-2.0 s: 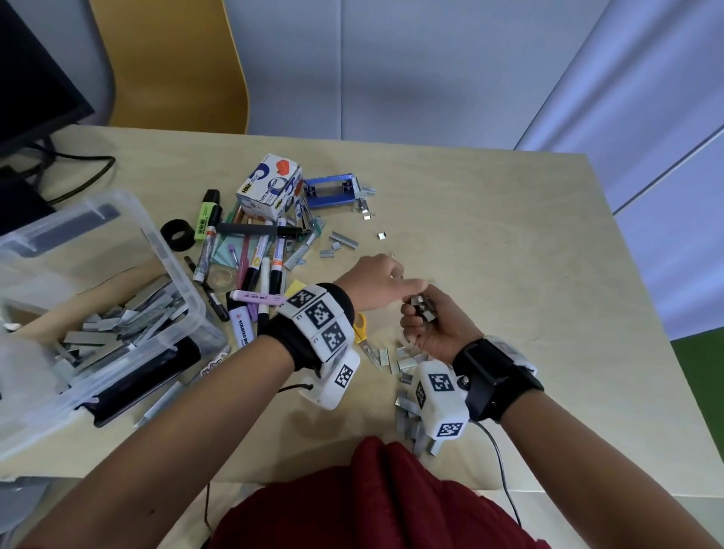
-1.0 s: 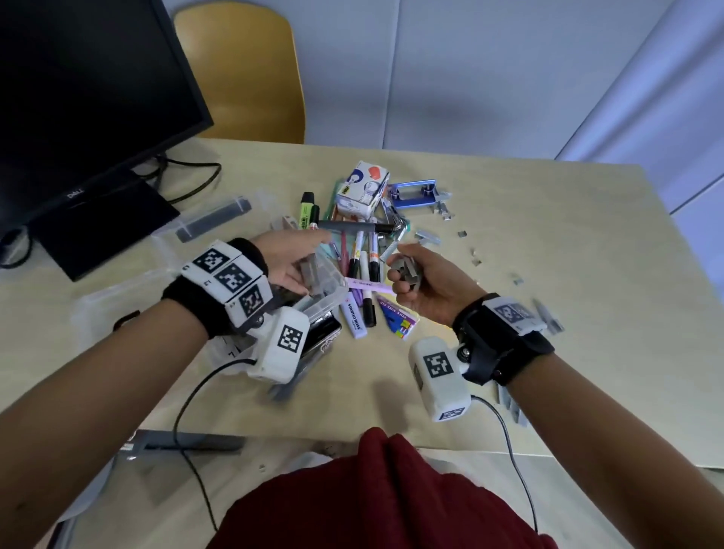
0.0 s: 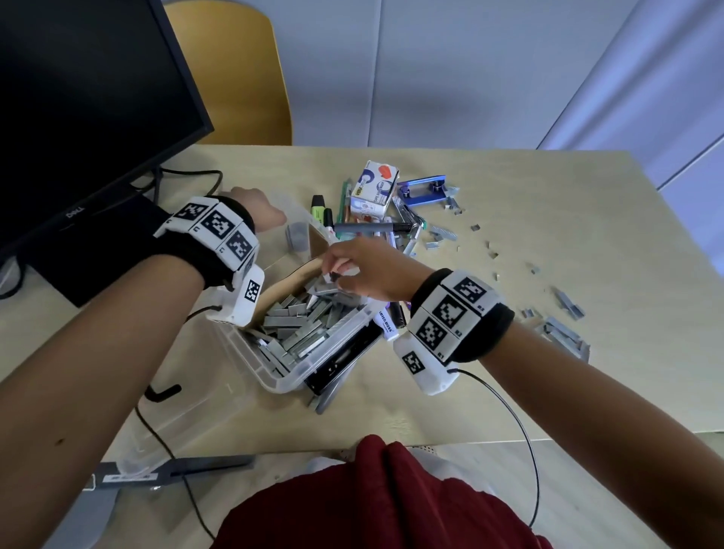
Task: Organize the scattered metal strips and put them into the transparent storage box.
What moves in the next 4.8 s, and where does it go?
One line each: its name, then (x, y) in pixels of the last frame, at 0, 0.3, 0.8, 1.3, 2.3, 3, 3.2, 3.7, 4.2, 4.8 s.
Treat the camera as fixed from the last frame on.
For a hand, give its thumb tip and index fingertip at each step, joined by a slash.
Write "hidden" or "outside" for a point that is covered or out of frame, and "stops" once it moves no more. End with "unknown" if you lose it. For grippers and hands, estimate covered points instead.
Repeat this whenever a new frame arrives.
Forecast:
blue hole punch: (422, 190) (422, 190) (422, 190) (438, 186) (427, 164) (444, 188) stops
bunch of metal staple strips: hidden hidden hidden hidden hidden hidden hidden (429, 249) (419, 278) (411, 280)
left hand: (277, 213)/(252, 207) (356, 184)/(347, 196) (455, 238)/(448, 251) (432, 193)/(427, 175) (406, 160)/(403, 165) (425, 184)/(427, 180) (406, 176)/(412, 175) (421, 238)/(430, 238) (413, 255)/(421, 260) (398, 259)/(411, 261)
right hand: (338, 277)/(327, 272) (407, 264)/(392, 264) (496, 251)/(483, 254) (473, 201)/(463, 194) (436, 217)/(418, 197) (438, 244)/(426, 231) (428, 233)/(423, 227) (456, 248)/(455, 246) (428, 237)/(414, 241) (411, 276)/(400, 252)

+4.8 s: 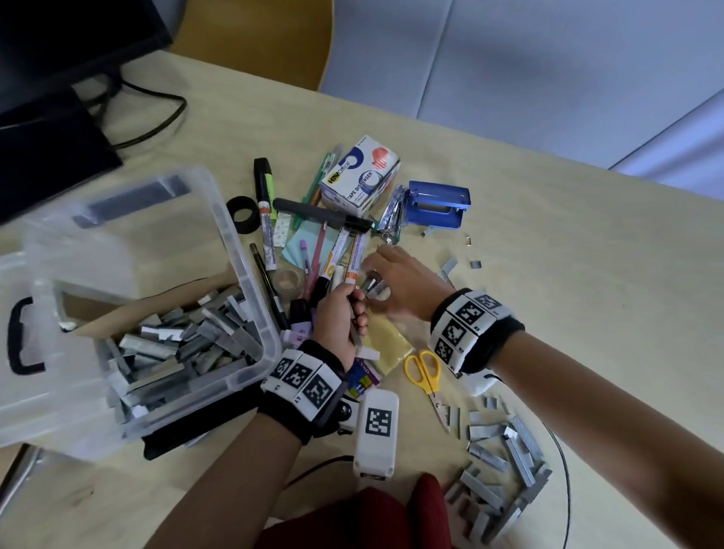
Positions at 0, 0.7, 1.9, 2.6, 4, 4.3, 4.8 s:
small chrome and teal stapler: (393, 214) (393, 214) (391, 203) (404, 197) stops
bunch of metal staple strips: (354, 317) (376, 311) (364, 308) (366, 313) (349, 325) (344, 325) (340, 326)
left hand: (352, 282)/(360, 296) (374, 283)/(382, 290) (360, 271)/(369, 291) (360, 269)/(370, 294) (345, 281)/(351, 303) (335, 282)/(343, 302) (327, 282)/(338, 302)
right hand: (364, 307)/(364, 270) (406, 303)/(409, 277) (404, 217)/(399, 212) (385, 233)/(377, 227) (430, 256)/(425, 260) (411, 267)/(416, 275) (362, 308)/(378, 305)

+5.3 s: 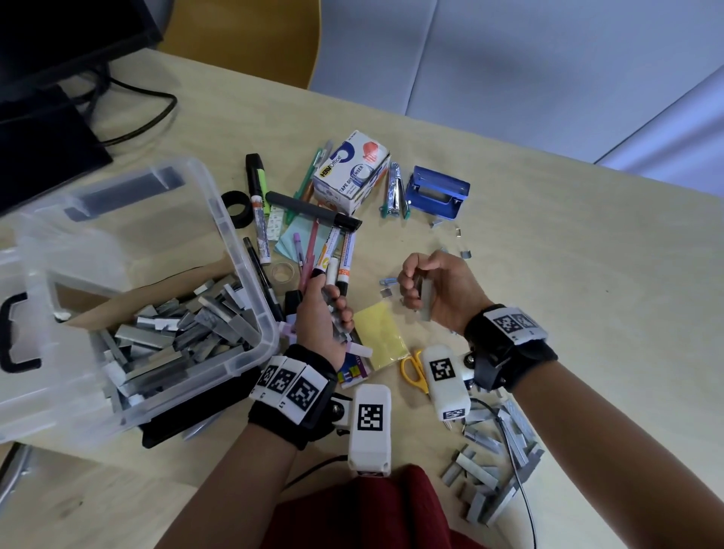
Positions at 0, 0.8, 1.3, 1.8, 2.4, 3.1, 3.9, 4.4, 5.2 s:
bunch of metal staple strips: (336, 316) (346, 318) hidden hidden hidden (432, 255) (218, 308) hidden hidden
bunch of long metal staple strips: (425, 294) (440, 262) (471, 255) (501, 249) (503, 252) (506, 256) (357, 290) (169, 272) hidden
left hand: (323, 272)/(333, 293) (334, 269)/(344, 293) (420, 274)/(404, 275) (423, 307)/(409, 278) (423, 284)/(425, 269) (446, 267)/(434, 245) (231, 345)/(241, 312) (124, 185)/(140, 189) (123, 183)/(114, 187)
right hand: (415, 269)/(410, 276) (438, 261)/(446, 267) (436, 271)/(449, 268) (500, 238)/(497, 248) (448, 246)/(457, 250) (509, 242)/(495, 253) (341, 250)/(333, 277) (141, 281)/(154, 301) (213, 334)/(184, 296)

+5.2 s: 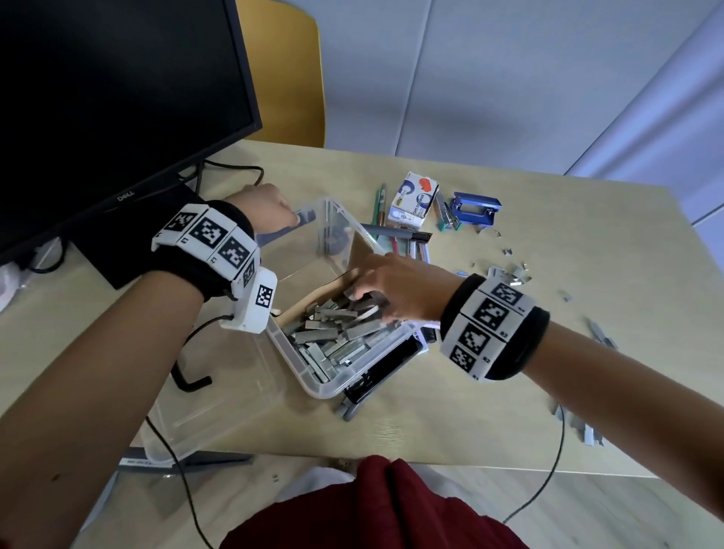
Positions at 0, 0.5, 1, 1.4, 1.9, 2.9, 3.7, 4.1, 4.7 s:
handful of small staple pieces: hidden hidden hidden hidden (508, 288) (503, 270) (460, 274) (463, 269) (457, 263)
left hand: (294, 216)/(287, 220) (321, 213)/(304, 223) (486, 194)/(482, 206) (498, 258)/(498, 261) (494, 270)/(495, 266) (492, 257)/(516, 261) (447, 249)/(472, 257) (459, 247)/(474, 254) (448, 243)/(466, 247)
right hand: (379, 313)/(348, 292) (362, 295)/(350, 297) (491, 287)/(478, 290) (550, 277)/(531, 278) (519, 271)/(503, 265) (510, 281)/(507, 264) (506, 268)/(499, 270) (489, 248)/(479, 250) (482, 245)/(475, 250)

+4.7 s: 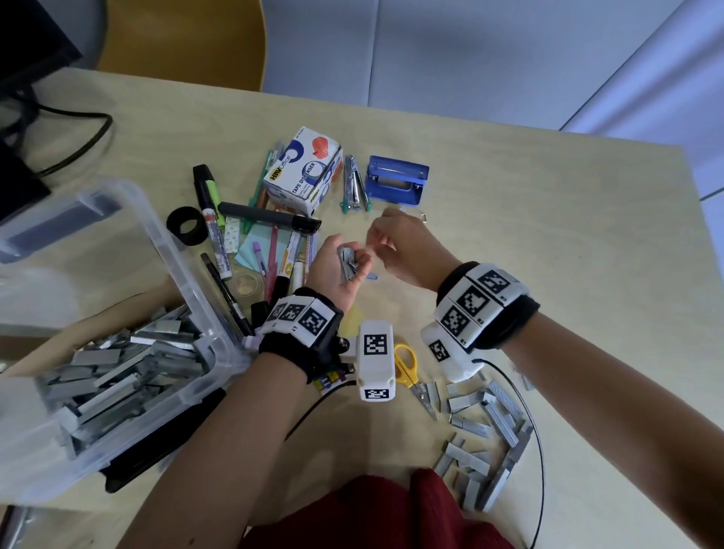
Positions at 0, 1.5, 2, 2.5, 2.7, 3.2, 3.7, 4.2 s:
handful of small staple pieces: (348, 263) (350, 259) (345, 264) (373, 275) (394, 285) (385, 306) (402, 342) (390, 338)
left hand: (341, 234)/(357, 244) (352, 237)/(364, 244) (348, 242)/(357, 249) (376, 247)/(388, 259) (404, 260)/(409, 269) (392, 280)/(400, 298) (406, 316)/(417, 333) (400, 311)/(406, 332)
right hand: (378, 242)/(371, 247) (434, 213)/(421, 217) (438, 214)/(431, 215) (397, 255)/(389, 248) (416, 266)/(406, 265) (449, 321)/(438, 319) (443, 337)/(438, 335) (444, 351)/(427, 338)

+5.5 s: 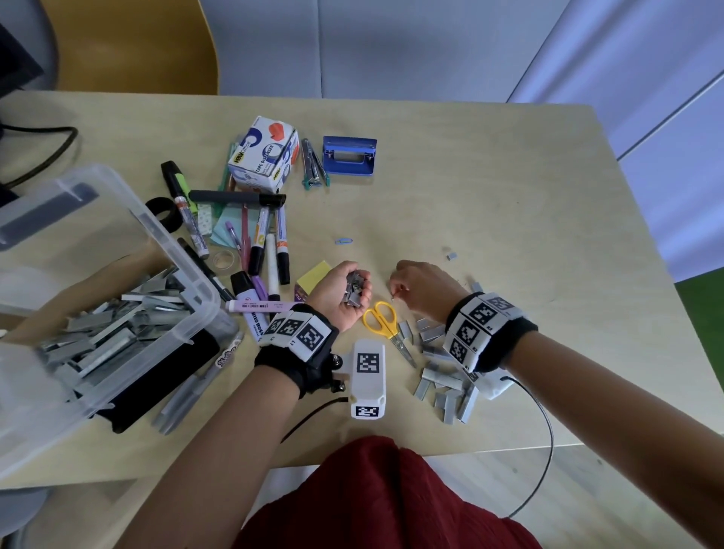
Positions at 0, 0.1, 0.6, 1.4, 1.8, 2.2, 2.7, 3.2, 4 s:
handful of small staple pieces: (354, 289) (355, 287) (370, 283) (371, 285) (391, 282) (390, 281) (406, 280) (397, 282) (396, 288)
left hand: (357, 265)/(365, 278) (357, 265)/(367, 277) (371, 261)/(379, 269) (371, 264)/(379, 271) (396, 260)/(404, 272) (393, 256)/(403, 268) (413, 260)/(422, 272) (403, 261)/(411, 274) (401, 267)/(409, 279)
right hand: (401, 288)/(393, 296) (406, 292)/(393, 294) (416, 278)/(402, 284) (423, 284)/(411, 285) (451, 243)/(439, 243) (459, 266)/(447, 270) (472, 249)/(459, 248) (474, 280)/(460, 281) (479, 285)/(466, 285)

